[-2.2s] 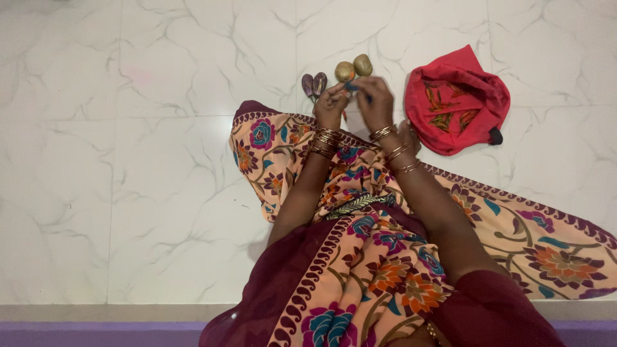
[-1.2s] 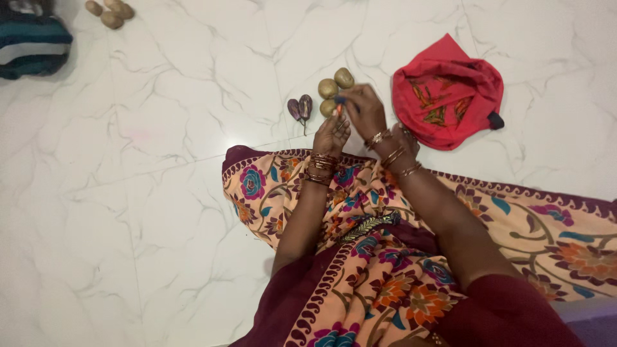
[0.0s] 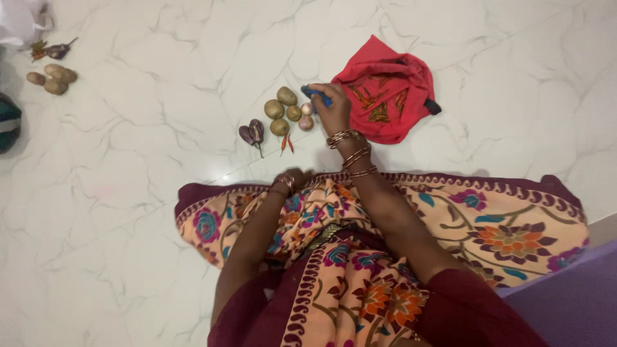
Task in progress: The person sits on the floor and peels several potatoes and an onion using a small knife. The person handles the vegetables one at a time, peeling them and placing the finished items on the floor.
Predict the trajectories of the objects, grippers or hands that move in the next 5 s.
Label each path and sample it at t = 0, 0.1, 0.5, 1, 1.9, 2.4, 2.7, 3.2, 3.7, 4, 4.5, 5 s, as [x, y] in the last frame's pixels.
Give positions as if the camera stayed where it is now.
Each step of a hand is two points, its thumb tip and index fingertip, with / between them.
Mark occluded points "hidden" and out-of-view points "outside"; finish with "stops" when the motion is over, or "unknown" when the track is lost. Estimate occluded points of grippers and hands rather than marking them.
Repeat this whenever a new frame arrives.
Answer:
blue peeler: [316, 94] [312, 93] [305, 95] [322, 90] [355, 88] hidden hidden hidden [297, 110] [281, 125] [280, 133] [281, 153]
slender orange chili pepper: hidden hidden hidden hidden hidden hidden hidden hidden [284, 96] [267, 116] [258, 118] [256, 127]
left hand: [316, 171]/[301, 181] [322, 183]/[307, 191] [326, 182]/[316, 186] [318, 190]/[311, 191] [352, 189]/[340, 186] [351, 187]/[344, 185] [348, 165]/[347, 163] [314, 131]/[315, 125] [277, 114]/[279, 114] [272, 116]/[280, 118] [260, 126]/[265, 120] [260, 131]/[263, 125]
right hand: [316, 97]/[312, 86] [311, 94]/[307, 84] [304, 96]/[301, 87] [321, 92]/[319, 82] [349, 83]/[346, 76] [365, 69]/[367, 72] [348, 92]/[347, 91] [337, 88]/[339, 89] [286, 102]/[278, 90] [275, 120]/[265, 112] [279, 142]/[271, 135] [282, 156]/[278, 157]

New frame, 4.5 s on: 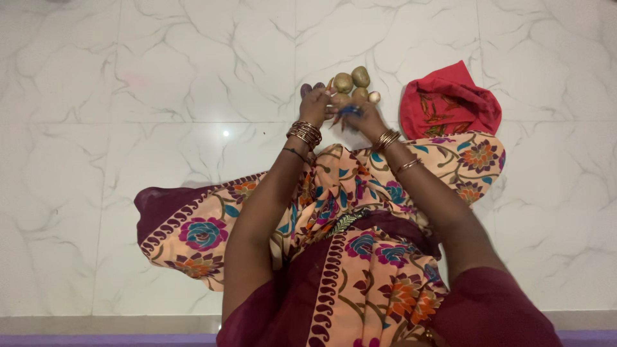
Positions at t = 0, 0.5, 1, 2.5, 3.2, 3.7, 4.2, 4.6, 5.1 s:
blue peeler: [349, 111] [332, 130] [346, 86] [333, 93] [340, 89] [341, 91] [342, 91] [347, 91] [355, 87]
slender orange chili pepper: [330, 85] [321, 92] [335, 92] [326, 84] [336, 94] hidden hidden hidden [347, 98]
left hand: [328, 93]/[335, 90] [323, 98]/[328, 94] [335, 95]/[336, 92] [323, 95]/[326, 90] [335, 93]/[338, 90] [335, 92]/[334, 88] [338, 93]/[338, 87] [339, 92]/[340, 89] [347, 103]/[342, 88]
right hand: [343, 119]/[338, 108] [333, 133]/[327, 132] [349, 92]/[347, 79] [338, 112]/[333, 97] [348, 99]/[341, 86] [350, 103]/[343, 91] [350, 101]/[344, 91] [353, 100]/[347, 89] [361, 96]/[356, 85]

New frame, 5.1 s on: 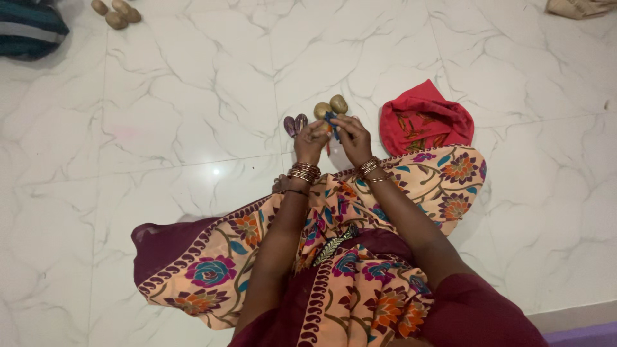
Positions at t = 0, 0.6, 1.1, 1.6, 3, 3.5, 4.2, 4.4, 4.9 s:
blue peeler: [332, 122] [327, 126] [312, 130] [315, 129] [313, 129] [324, 122] [328, 125] [325, 126] [325, 131]
slender orange chili pepper: [328, 132] [320, 136] [310, 121] [307, 135] [305, 121] [309, 132] [318, 128] [312, 127] [314, 136]
left hand: [328, 137]/[321, 124] [319, 137]/[320, 131] [308, 132]/[308, 124] [311, 134]/[311, 129] [302, 130]/[301, 126] [309, 130]/[309, 127] [316, 131]/[317, 129] [311, 132]/[309, 128] [315, 141]/[313, 135]
right hand: [339, 129]/[332, 121] [333, 132]/[327, 121] [322, 142]/[314, 131] [324, 140]/[317, 130] [322, 139]/[315, 130] [333, 126]/[327, 117] [334, 128]/[328, 121] [332, 131]/[326, 122] [332, 132]/[326, 125]

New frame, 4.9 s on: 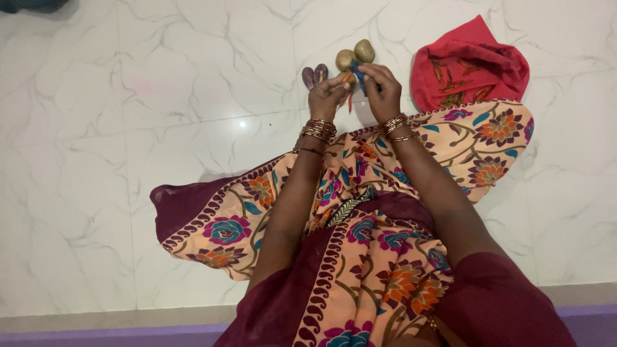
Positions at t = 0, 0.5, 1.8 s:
blue peeler: [359, 74] [346, 74] hidden
slender orange chili pepper: [347, 79] [332, 78] [338, 73]
right hand: [367, 75]/[360, 66] [355, 81]/[350, 71] [412, 96]/[406, 93]

